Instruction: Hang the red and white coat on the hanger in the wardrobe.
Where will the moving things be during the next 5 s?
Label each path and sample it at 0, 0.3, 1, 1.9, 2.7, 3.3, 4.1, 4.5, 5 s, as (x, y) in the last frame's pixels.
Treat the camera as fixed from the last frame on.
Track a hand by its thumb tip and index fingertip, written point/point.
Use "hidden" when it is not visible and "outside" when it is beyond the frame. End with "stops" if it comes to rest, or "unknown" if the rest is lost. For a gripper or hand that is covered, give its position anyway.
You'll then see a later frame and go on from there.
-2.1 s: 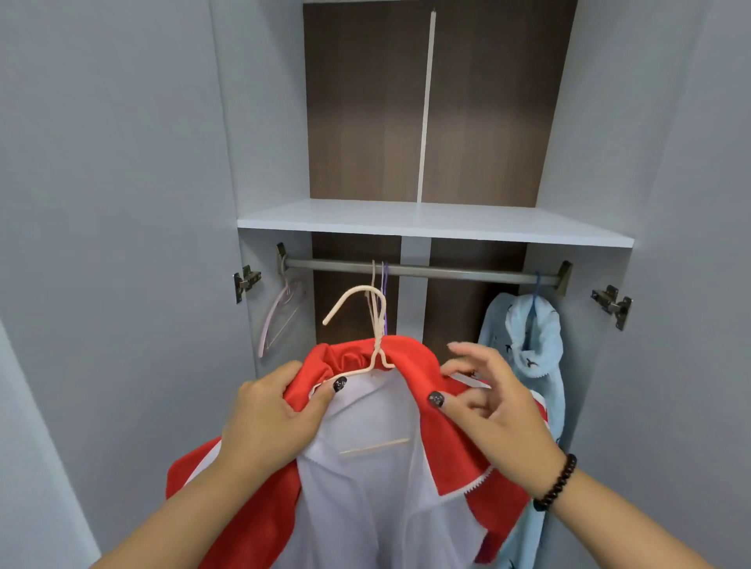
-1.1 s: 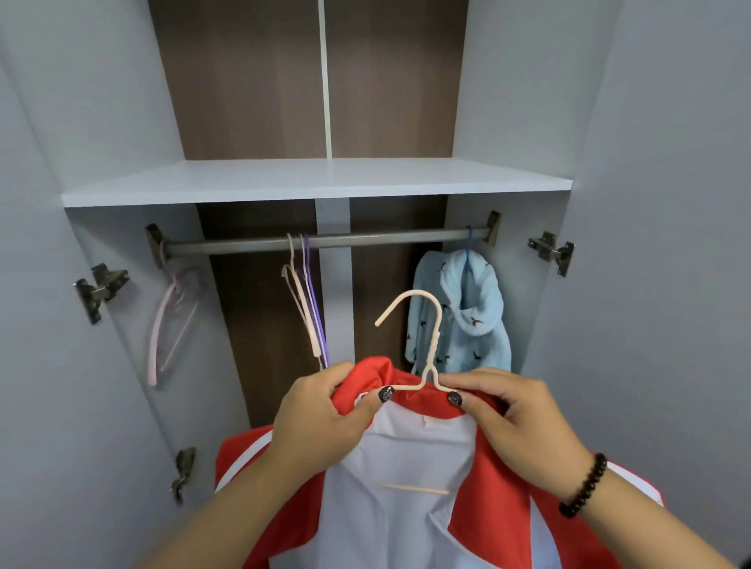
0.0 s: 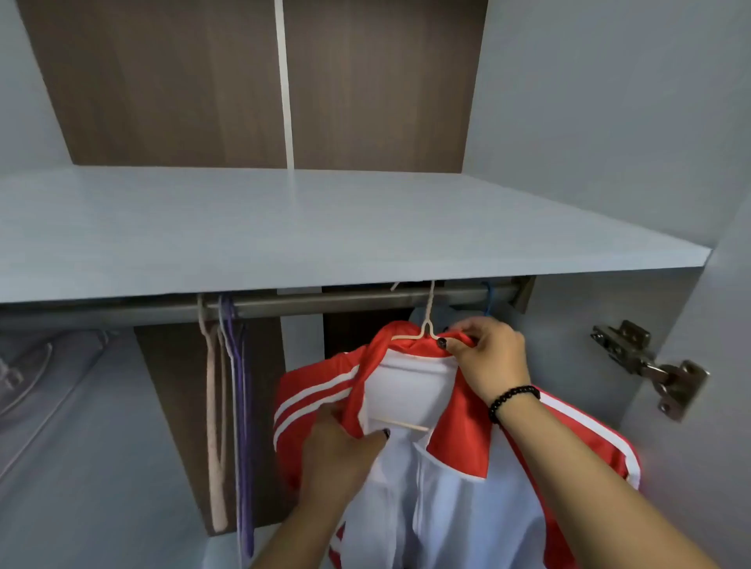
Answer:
red and white jacket: (440, 475) (418, 454) (404, 469) (374, 509) outside outside hidden hidden hidden
peach hanger: (426, 330) (411, 329) (399, 347) stops
left hand: (385, 423)/(355, 401) (349, 427)/(335, 408) (335, 503)/(319, 480) outside outside outside unknown
right hand: (446, 341)/(446, 335) (433, 341)/(433, 338) (456, 434)/(470, 388) outside outside unknown

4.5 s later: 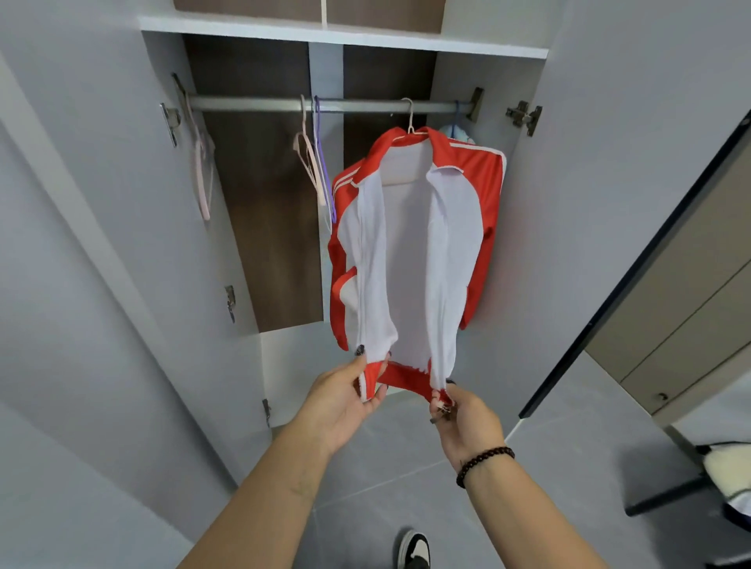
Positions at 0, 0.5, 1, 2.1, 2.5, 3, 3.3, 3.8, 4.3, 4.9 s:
red and white jacket: (411, 252) (411, 252) (424, 246) (428, 251) (426, 252) (414, 254) (405, 254) (388, 246) (407, 222) (422, 218)
left hand: (373, 356)/(383, 356) (391, 364)/(394, 345) (421, 338)/(406, 311) (428, 378)/(425, 364) (417, 373)/(411, 362) (396, 379)/(388, 373) (387, 381)/(374, 376) (341, 361)/(327, 359) (381, 300)/(371, 287) (416, 284)/(405, 285)
right hand: (439, 391)/(434, 383) (430, 391)/(425, 371) (447, 392)/(446, 364) (446, 393)/(463, 388) (423, 392)/(411, 393) (409, 397)/(415, 417) (401, 365)/(416, 375) (394, 279)/(396, 278) (409, 253)/(418, 250) (428, 245)/(436, 240)

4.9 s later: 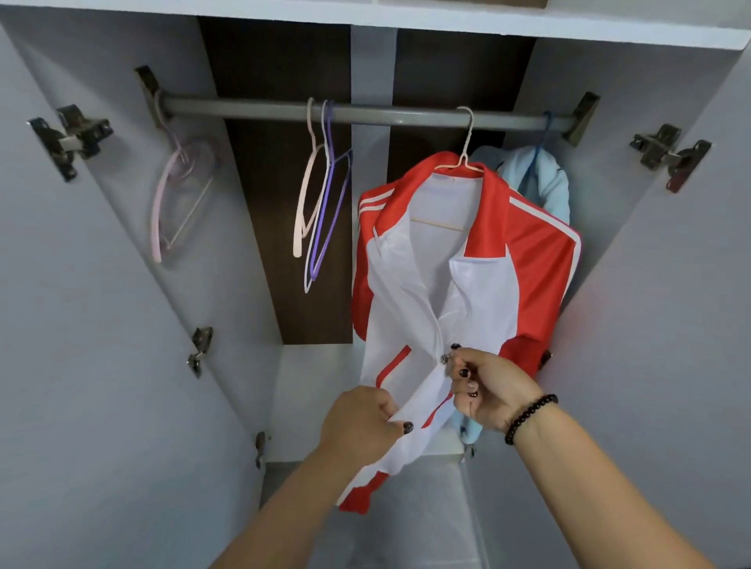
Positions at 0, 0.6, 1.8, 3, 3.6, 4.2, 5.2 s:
red and white jacket: (446, 311) (449, 300) (440, 273) (431, 260) (432, 258) (435, 255) (448, 278)
peach hanger: (464, 162) (464, 162) (464, 162) (446, 143) (452, 142) (455, 151) (456, 157)
left hand: (415, 415)/(397, 415) (433, 341)/(422, 336) (423, 285)/(409, 282) (444, 198)/(441, 190) (434, 161)/(433, 150) (445, 152)/(449, 155) (418, 166)/(420, 167)
right hand: (446, 359)/(455, 362) (440, 307)/(451, 315) (443, 228)/(444, 231) (455, 225)/(461, 244) (455, 218)/(457, 243) (464, 175)/(459, 174) (463, 182)/(471, 195)

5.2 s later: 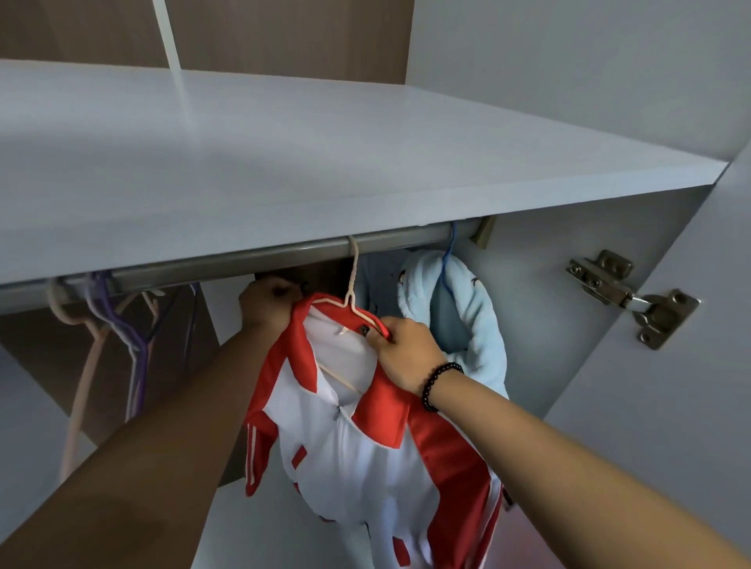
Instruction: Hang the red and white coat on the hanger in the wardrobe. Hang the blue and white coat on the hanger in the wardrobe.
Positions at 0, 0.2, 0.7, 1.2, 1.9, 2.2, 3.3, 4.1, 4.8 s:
red and white jacket: (375, 452) (382, 453) (417, 430) (403, 424) (403, 459) stops
peach hanger: (350, 302) (360, 298) (417, 285) stops
left hand: (296, 291)/(298, 291) (295, 289)/(299, 290) (346, 319)/(354, 313) (376, 397)/(379, 396) outside outside unknown
right hand: (366, 328)/(384, 352) (378, 324)/(392, 347) (426, 311)/(439, 333) (450, 421)/(458, 395) outside unknown

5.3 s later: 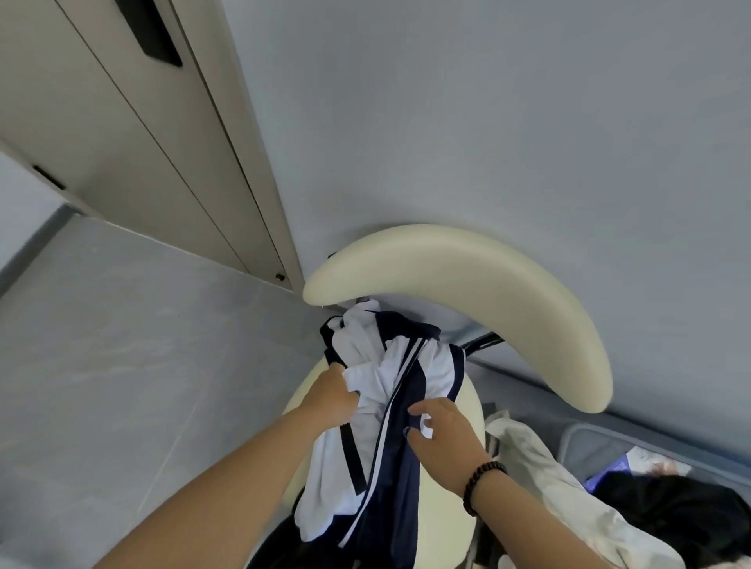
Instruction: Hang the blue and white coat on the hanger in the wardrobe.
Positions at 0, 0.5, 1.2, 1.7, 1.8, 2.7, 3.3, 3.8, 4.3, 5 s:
navy and white jacket: (375, 422) (381, 427) (396, 438) (396, 503) (359, 560) hidden hidden hidden hidden hidden
left hand: (354, 391)/(346, 376) (347, 391)/(345, 401) (447, 501)/(432, 519) outside outside unknown
right hand: (409, 424)/(407, 406) (401, 409)/(398, 400) (396, 387)/(399, 399) (404, 542)/outside outside unknown

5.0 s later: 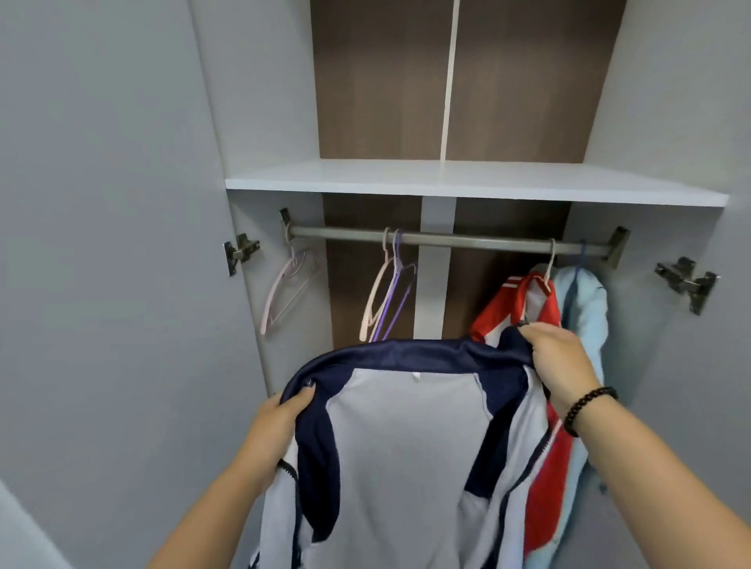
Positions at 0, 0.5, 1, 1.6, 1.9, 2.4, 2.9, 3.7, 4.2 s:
navy and white jacket: (405, 458) (345, 395) (312, 354) (311, 355) (307, 358) (266, 418) (265, 472) (289, 522) outside
purple hanger: (397, 293) (397, 293) (393, 302) (389, 305) (402, 295) (425, 358) (454, 424) (522, 473) (485, 538)
left hand: (312, 383)/(321, 389) (289, 286)/(311, 299) (304, 284)/(314, 312) (287, 291)/(301, 313) (287, 294)/(303, 314) (272, 345)/(274, 373) (275, 383)/(241, 409) (298, 436)/(282, 430) (426, 485)/(419, 539)
right hand: (520, 337)/(519, 341) (408, 359)/(415, 370) (392, 283)/(393, 287) (386, 286)/(386, 287) (403, 280)/(400, 278) (414, 345)/(417, 335) (452, 433)/(442, 428) (531, 453)/(524, 488) (489, 516)/outside

